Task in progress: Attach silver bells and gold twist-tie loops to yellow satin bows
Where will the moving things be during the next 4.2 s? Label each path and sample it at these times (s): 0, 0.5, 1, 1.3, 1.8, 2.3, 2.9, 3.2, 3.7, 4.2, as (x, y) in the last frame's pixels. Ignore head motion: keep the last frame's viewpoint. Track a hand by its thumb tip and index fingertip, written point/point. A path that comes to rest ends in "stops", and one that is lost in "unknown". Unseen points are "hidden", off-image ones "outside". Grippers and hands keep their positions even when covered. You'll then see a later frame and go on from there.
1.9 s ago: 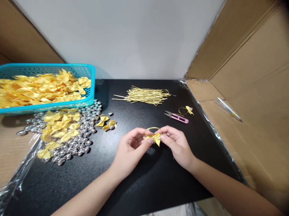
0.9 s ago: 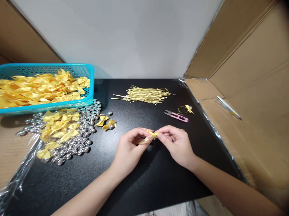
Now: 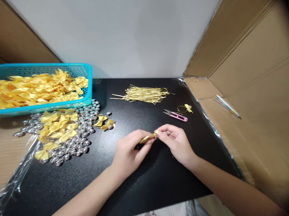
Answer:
yellow satin bow with silver bell and gold twist-tie loop: (152, 137) (147, 133) (150, 138) (155, 146) (153, 140) (150, 143) (161, 161) (158, 156) (150, 141) (152, 144)
left hand: (151, 140)/(155, 140) (148, 137)/(148, 134) (153, 140)/(157, 135) (149, 142)/(158, 134) (153, 139)/(154, 135) (147, 139)/(152, 136) (159, 160)/(168, 154) (160, 154)/(161, 159) (151, 137)/(150, 139) (146, 141)/(153, 140)
right hand: (156, 133)/(155, 134) (154, 136)/(153, 138) (154, 140)/(152, 135) (154, 139)/(153, 143) (157, 137)/(159, 142) (154, 155)/(154, 147) (165, 146)/(170, 157) (165, 152)/(171, 161) (162, 169)/(172, 173) (160, 136)/(156, 135)

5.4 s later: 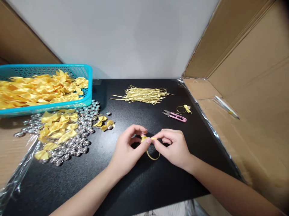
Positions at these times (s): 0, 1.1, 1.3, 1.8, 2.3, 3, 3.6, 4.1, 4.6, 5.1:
yellow satin bow with silver bell and gold twist-tie loop: (148, 140) (149, 139) (149, 137) (147, 134) (142, 130) (142, 131) (144, 134) (146, 136) (147, 140) (150, 145)
left hand: (149, 138)/(146, 135) (153, 141)/(151, 141) (151, 140)/(149, 139) (147, 133)/(145, 138) (144, 130)/(141, 135) (143, 132)/(141, 137) (146, 133)/(142, 140) (147, 134)/(142, 141) (148, 135)/(144, 143) (152, 142)/(148, 148)
right hand: (154, 139)/(152, 144) (152, 139)/(154, 142) (156, 138)/(155, 137) (167, 131)/(164, 128) (166, 143)/(159, 140) (149, 145)/(156, 140) (153, 142)/(156, 145) (162, 133)/(163, 135) (156, 137)/(154, 142) (153, 138)/(153, 143)

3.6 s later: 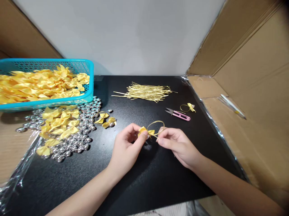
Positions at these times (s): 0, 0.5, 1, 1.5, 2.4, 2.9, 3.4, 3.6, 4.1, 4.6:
yellow satin bow with silver bell and gold twist-tie loop: (147, 132) (148, 134) (149, 138) (153, 144) (149, 133) (142, 127) (143, 128) (145, 130) (143, 127) (142, 126)
left hand: (149, 131)/(145, 138) (150, 132)/(145, 140) (150, 134)/(146, 142) (155, 140)/(150, 147) (147, 134)/(148, 137) (140, 128)/(140, 129) (144, 127)/(141, 130) (148, 128)/(145, 133) (144, 126)/(138, 132) (141, 125)/(138, 123)
right hand: (156, 141)/(159, 144) (166, 131)/(167, 134) (159, 136)/(157, 140) (156, 137)/(156, 141) (162, 157)/(162, 158) (161, 145)/(161, 141) (153, 153)/(154, 154) (154, 142)/(161, 137) (152, 143)/(154, 142) (146, 153)/(152, 151)

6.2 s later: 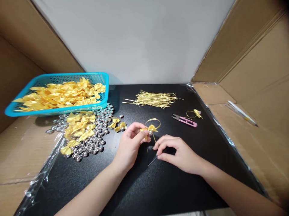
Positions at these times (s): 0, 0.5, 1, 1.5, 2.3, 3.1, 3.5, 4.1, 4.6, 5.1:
yellow satin bow with silver bell and gold twist-tie loop: (149, 130) (150, 130) (151, 133) (158, 137) (158, 139) (154, 136) (158, 142) (158, 143) (158, 144) (167, 151)
left hand: (149, 130)/(145, 131) (152, 132)/(148, 130) (150, 133)/(147, 132) (161, 140)/(158, 141) (162, 139)/(160, 140) (155, 138)/(154, 139) (159, 138)/(157, 137) (157, 139)/(159, 143) (159, 139)/(160, 143) (167, 149)/(167, 153)
right hand: (157, 156)/(158, 159) (159, 161)/(164, 162) (160, 156)/(164, 161) (178, 141)/(178, 145) (185, 140)/(182, 142) (183, 136)/(185, 136) (169, 132)/(171, 134) (170, 136)/(169, 137) (169, 140)/(168, 143) (168, 140)/(167, 144)

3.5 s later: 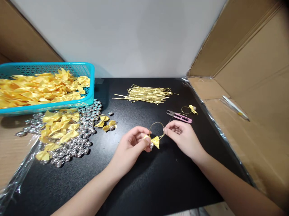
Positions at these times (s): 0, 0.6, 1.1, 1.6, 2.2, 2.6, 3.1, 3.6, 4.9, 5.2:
yellow satin bow with silver bell and gold twist-tie loop: (152, 142) (151, 143) (151, 144) (161, 151) (157, 147) (156, 145) (159, 151) (156, 151) (153, 143) (155, 144)
left hand: (152, 138)/(151, 136) (150, 139)/(152, 142) (152, 139)/(154, 143) (161, 149)/(161, 154) (159, 145)/(156, 150) (158, 144)/(156, 148) (160, 150)/(161, 154) (156, 152)/(157, 157) (156, 140)/(153, 145) (157, 142)/(157, 141)
right hand: (163, 130)/(165, 132) (164, 135)/(163, 135) (163, 139)/(162, 142) (161, 140)/(160, 144) (170, 141)/(172, 147) (161, 140)/(162, 144) (165, 139)/(164, 144) (168, 131)/(166, 132) (165, 142)/(164, 144) (162, 140)/(159, 142)

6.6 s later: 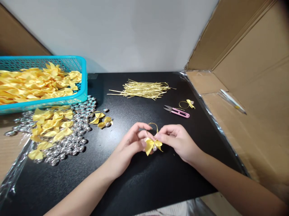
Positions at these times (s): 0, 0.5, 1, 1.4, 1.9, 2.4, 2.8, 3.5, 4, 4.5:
yellow satin bow with silver bell and gold twist-tie loop: (153, 145) (151, 141) (154, 142) (154, 143) (151, 140) (152, 141) (152, 142) (150, 140) (149, 140) (149, 142)
left hand: (150, 142)/(151, 131) (156, 140)/(150, 127) (155, 141)/(155, 141) (154, 142)/(156, 144) (152, 139)/(150, 142) (151, 136)/(151, 141) (153, 141)/(153, 145) (148, 138)/(149, 129) (150, 142)/(152, 139) (149, 142)/(151, 143)
right hand: (153, 137)/(157, 142) (152, 135)/(155, 141) (153, 138)/(156, 143) (152, 140)/(153, 144) (151, 141)/(155, 141) (152, 145)/(157, 139) (151, 145)/(156, 140) (152, 141)/(156, 136) (154, 140)/(157, 143) (157, 141)/(155, 143)

